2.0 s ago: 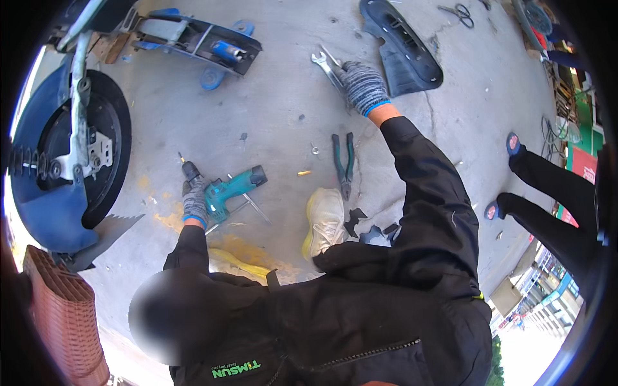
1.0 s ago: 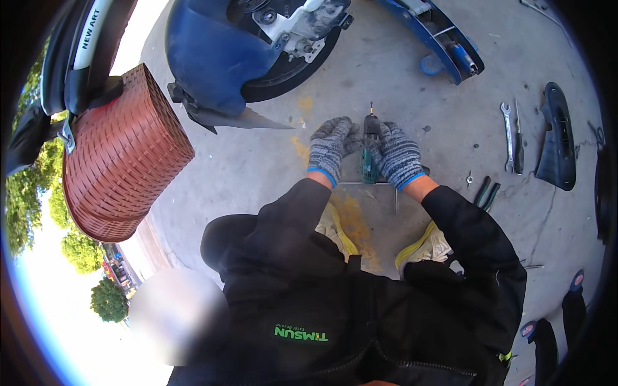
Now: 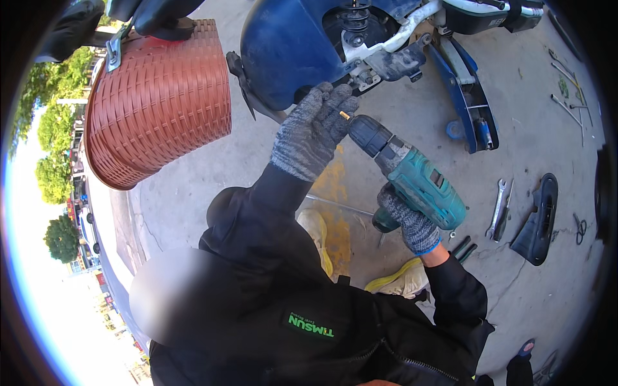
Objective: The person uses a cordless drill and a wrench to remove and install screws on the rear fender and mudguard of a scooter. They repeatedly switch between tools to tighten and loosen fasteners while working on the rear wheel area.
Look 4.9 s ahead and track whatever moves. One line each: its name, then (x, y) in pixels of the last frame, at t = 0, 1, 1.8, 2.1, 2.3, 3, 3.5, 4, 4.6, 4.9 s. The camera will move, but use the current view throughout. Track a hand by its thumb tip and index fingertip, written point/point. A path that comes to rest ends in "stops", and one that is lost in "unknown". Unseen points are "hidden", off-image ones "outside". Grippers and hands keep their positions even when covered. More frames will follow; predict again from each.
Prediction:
teal cordless drill: (413, 176) (403, 148) (418, 139) (419, 136) (416, 138) (413, 137) (399, 143) (430, 201) (421, 226) (421, 226)
metal T-handle socket wrench: (343, 206) (343, 206) (343, 206) (343, 206) (343, 206) (343, 206) (343, 206) (353, 207) (372, 180) (410, 160)
left hand: (312, 94)/(328, 86) (339, 78)/(346, 77) (381, 113)/(390, 115) (380, 112)/(390, 117) (377, 114)/(387, 116) (378, 110)/(387, 114) (352, 107)/(388, 114) (366, 212)/(364, 200) (396, 194)/(394, 190) (409, 156)/(412, 146)
right hand: (387, 203)/(387, 183) (363, 170)/(364, 157) (369, 162)/(373, 145) (369, 162)/(374, 146) (370, 162)/(375, 147) (372, 163)/(376, 139) (404, 139)/(407, 122) (450, 196)/(448, 181) (406, 232)/(411, 193) (430, 217)/(435, 192)

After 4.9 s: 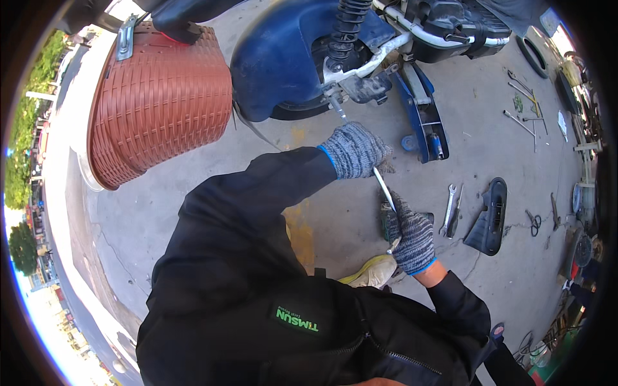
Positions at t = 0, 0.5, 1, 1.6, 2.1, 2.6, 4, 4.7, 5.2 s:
metal T-handle socket wrench: (372, 166) (373, 153) (371, 153) (369, 144) (377, 152) (381, 155) (379, 160) (322, 201) (309, 214)
left hand: (369, 164)/(372, 155) (370, 147)/(371, 139) (374, 145)/(373, 143) (389, 217)/(419, 194) (415, 210)/(429, 192) (406, 214)/(417, 197) (368, 226)/(405, 196) (333, 230)/(327, 217) (315, 228)/(316, 226)
right hand: (389, 213)/(393, 193) (389, 197)/(391, 181) (391, 202)/(394, 180) (396, 201)/(394, 183) (389, 202)/(393, 184) (383, 209)/(395, 187) (368, 208)/(370, 202) (419, 231)/(426, 215) (448, 221)/(455, 216)

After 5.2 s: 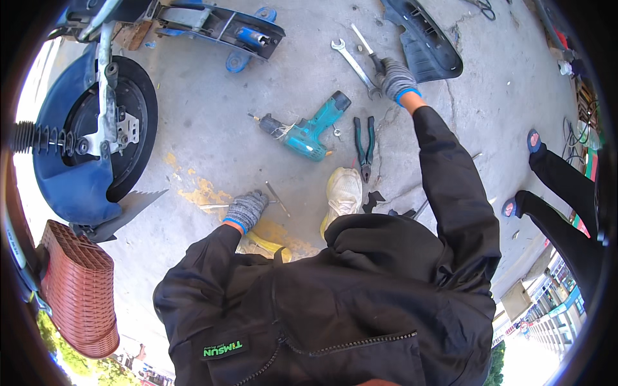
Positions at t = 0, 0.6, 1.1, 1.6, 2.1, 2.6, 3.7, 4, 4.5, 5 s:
metal T-handle socket wrench: (241, 204) (235, 215) (234, 213) (210, 185) stops
black-handled screwdriver: (373, 55) (444, 38) (376, 57) (259, 93) outside (125, 7) (137, 65) (138, 86) (159, 59) (167, 52)
left hand: (261, 204)/(262, 201) (255, 207)/(252, 203) (275, 186)/(273, 174) (249, 122)/(257, 112) (105, 30)/(117, 14) (73, 56)/(84, 32) (80, 90)/(93, 70) (75, 98)/(90, 74) (87, 90)/(89, 94) (51, 185)/(37, 191)
right hand: (378, 76)/(382, 65) (429, 51)/(424, 47) (377, 72)/(380, 64) (265, 124)/(262, 95) (232, 39)/outside (166, 45)/outside (169, 79)/(165, 53) (169, 106)/(164, 81) (185, 81)/(183, 59) (195, 74)/(190, 53)

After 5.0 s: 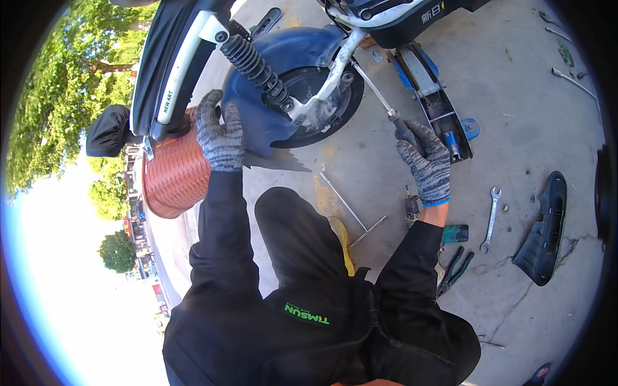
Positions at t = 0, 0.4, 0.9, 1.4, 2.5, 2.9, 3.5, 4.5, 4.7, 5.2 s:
black-handled screwdriver: (393, 115) (381, 121) (364, 117) (353, 104) (348, 102) (339, 97) (342, 95) (355, 99) (358, 101) (365, 90)
left hand: (234, 103)/(216, 92) (242, 63)/(237, 45) (248, 66)/(250, 56) (252, 64)/(251, 51) (249, 68)/(253, 57) (248, 67)/(249, 57) (252, 67)/(250, 51) (256, 62)/(250, 52) (249, 66)/(240, 55) (371, 118)/(377, 96)
right hand: (398, 146)/(404, 124) (393, 154)/(400, 131) (379, 148)/(386, 127) (364, 134)/(376, 119) (356, 129)/(369, 118) (345, 126)/(356, 110) (355, 128)/(358, 106) (368, 109)/(368, 110) (371, 107)/(370, 108) (375, 112)/(384, 97)

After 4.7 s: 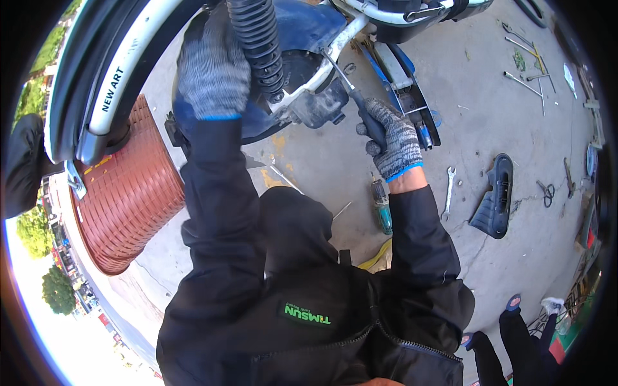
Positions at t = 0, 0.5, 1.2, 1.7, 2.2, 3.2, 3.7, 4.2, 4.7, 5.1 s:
black-handled screwdriver: (354, 93) (362, 82) (361, 87) (362, 88) (361, 84) (347, 85) (352, 85) (355, 84) (354, 90) (345, 84)
left hand: (229, 38)/(216, 22) (361, 110)/(371, 89) (361, 103)/(375, 86) (360, 98)/(374, 83) (359, 99)/(370, 84) (350, 93)/(360, 80) (356, 94)/(367, 78) stops
right hand: (371, 102)/(366, 102) (382, 109)/(388, 93) (371, 129)/(380, 117) (376, 120)/(382, 105) (377, 131)/(382, 112) (375, 118)/(385, 105) (381, 118)/(386, 98) (368, 117)/(372, 102) (357, 128)/(360, 121) (381, 115)/(386, 99)

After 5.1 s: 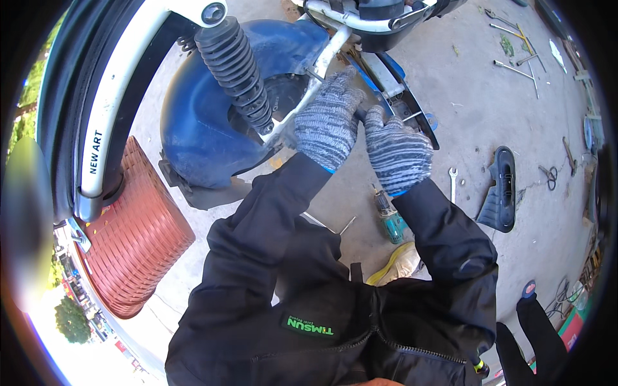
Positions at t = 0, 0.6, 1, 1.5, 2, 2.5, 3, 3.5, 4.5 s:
black-handled screwdriver: (346, 101) (353, 101) (356, 110) (360, 99) (361, 107) (347, 106) (354, 112) (360, 108) (365, 121)
left hand: (359, 113)/(368, 97) (360, 109)/(367, 96) (357, 111)/(367, 98) (383, 115)/(387, 101) (390, 142)/(379, 129) (362, 150)/(373, 132) (373, 150)/(374, 131) (383, 134)/(382, 109) (374, 153)/(376, 143)
right hand: (385, 131)/(389, 113) (382, 128)/(386, 111) (357, 139)/(361, 118) (385, 116)/(391, 95) (400, 107)/(407, 90) (382, 106)/(390, 91) (394, 104)/(392, 89) (375, 109)/(398, 83) (413, 94)/(384, 87)

